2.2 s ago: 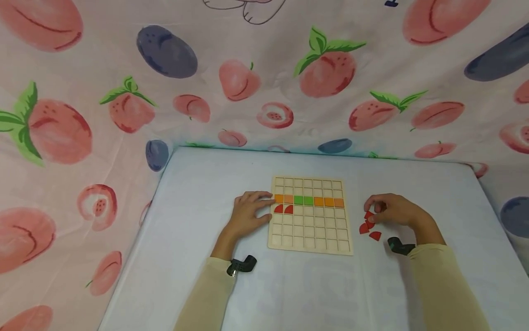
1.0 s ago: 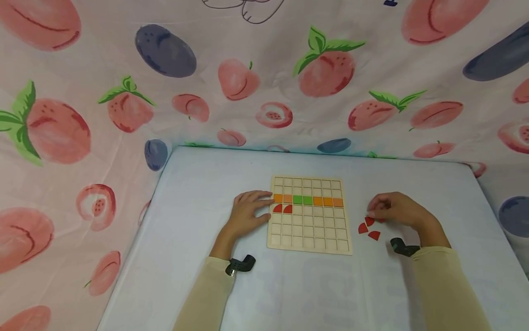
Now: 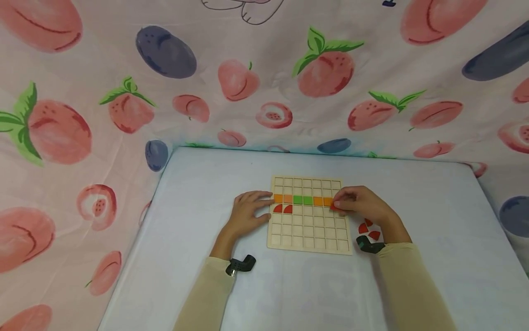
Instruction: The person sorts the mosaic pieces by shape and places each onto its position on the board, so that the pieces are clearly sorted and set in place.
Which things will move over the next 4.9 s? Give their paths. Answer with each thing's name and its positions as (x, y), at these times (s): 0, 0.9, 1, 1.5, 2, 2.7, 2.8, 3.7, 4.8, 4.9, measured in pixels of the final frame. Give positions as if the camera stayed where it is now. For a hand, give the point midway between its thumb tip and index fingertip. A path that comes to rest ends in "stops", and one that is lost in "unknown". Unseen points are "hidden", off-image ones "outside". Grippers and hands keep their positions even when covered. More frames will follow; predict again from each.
red quarter-circle mosaic piece: (334, 206) (305, 206) (302, 204) (300, 206) stops
right hand: (334, 203) (308, 201) (306, 201) (303, 203) (302, 206) (302, 207) (302, 207) (302, 209) (344, 201) (354, 202)

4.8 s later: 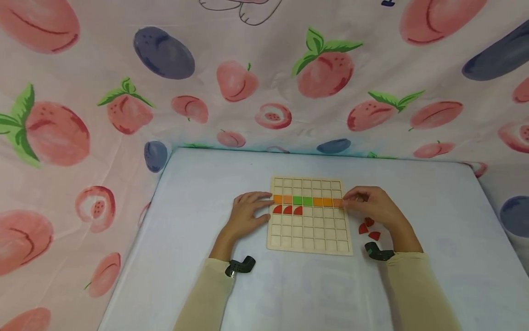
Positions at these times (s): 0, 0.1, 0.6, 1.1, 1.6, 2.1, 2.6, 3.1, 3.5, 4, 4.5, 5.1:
red quarter-circle mosaic piece: (369, 222) (369, 222) (369, 222) (370, 221) (369, 219) (367, 220) (363, 215) (352, 211) (339, 207) (320, 206) (311, 208) (308, 212)
right hand: (343, 202) (353, 203) (368, 215) (369, 220) (368, 221) (368, 221) (361, 214) (348, 210) (337, 208) (323, 205) (314, 206) (312, 209)

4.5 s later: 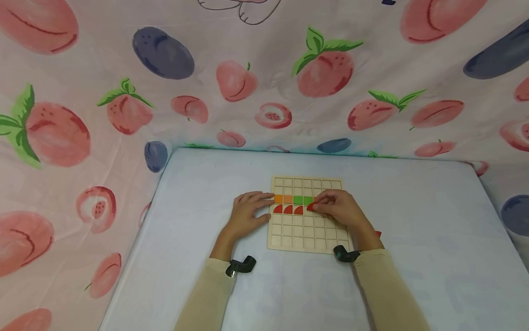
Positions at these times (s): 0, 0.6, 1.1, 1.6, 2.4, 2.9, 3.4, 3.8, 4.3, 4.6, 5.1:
red quarter-circle mosaic piece: (379, 234) (379, 234) (379, 234) (379, 234) (379, 234) (379, 234) (379, 234) (379, 234) (374, 233) (371, 233) (365, 222)
right hand: (315, 205) (313, 208) (312, 208) (313, 211) (313, 211) (318, 208) (348, 207) (363, 218) (366, 229) (365, 228) (366, 223)

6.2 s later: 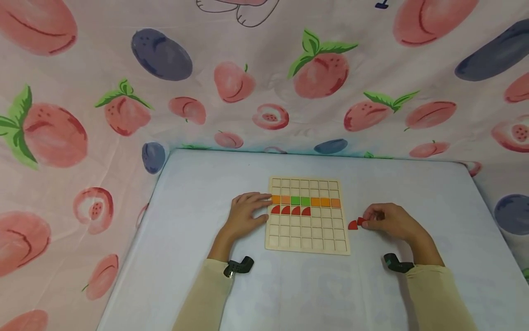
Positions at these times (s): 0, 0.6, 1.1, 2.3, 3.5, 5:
red quarter-circle mosaic piece: (360, 222) (348, 212) (336, 211) (319, 211) stops
right hand: (363, 223) (348, 212) (336, 207) (321, 205) (320, 207) (319, 210)

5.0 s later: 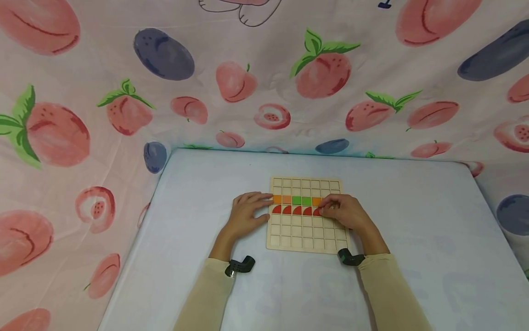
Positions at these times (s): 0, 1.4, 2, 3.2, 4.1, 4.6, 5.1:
right hand: (321, 210) (321, 212) (321, 212) (353, 218) (355, 225) (355, 225) (354, 215)

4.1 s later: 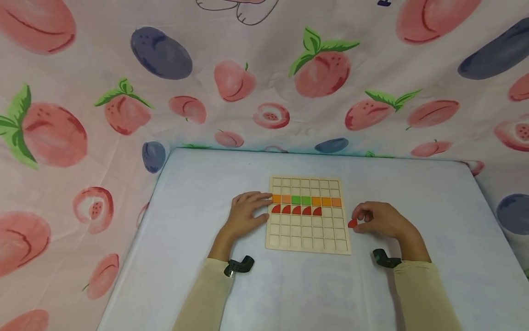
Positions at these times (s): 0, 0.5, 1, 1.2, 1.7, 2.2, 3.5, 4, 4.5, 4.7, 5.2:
red quarter-circle mosaic piece: (352, 223) (353, 223) (352, 216) (351, 214) (337, 210) (327, 211) stops
right hand: (355, 224) (355, 224) (353, 215) (351, 210) (339, 204) (329, 206) (329, 208) stops

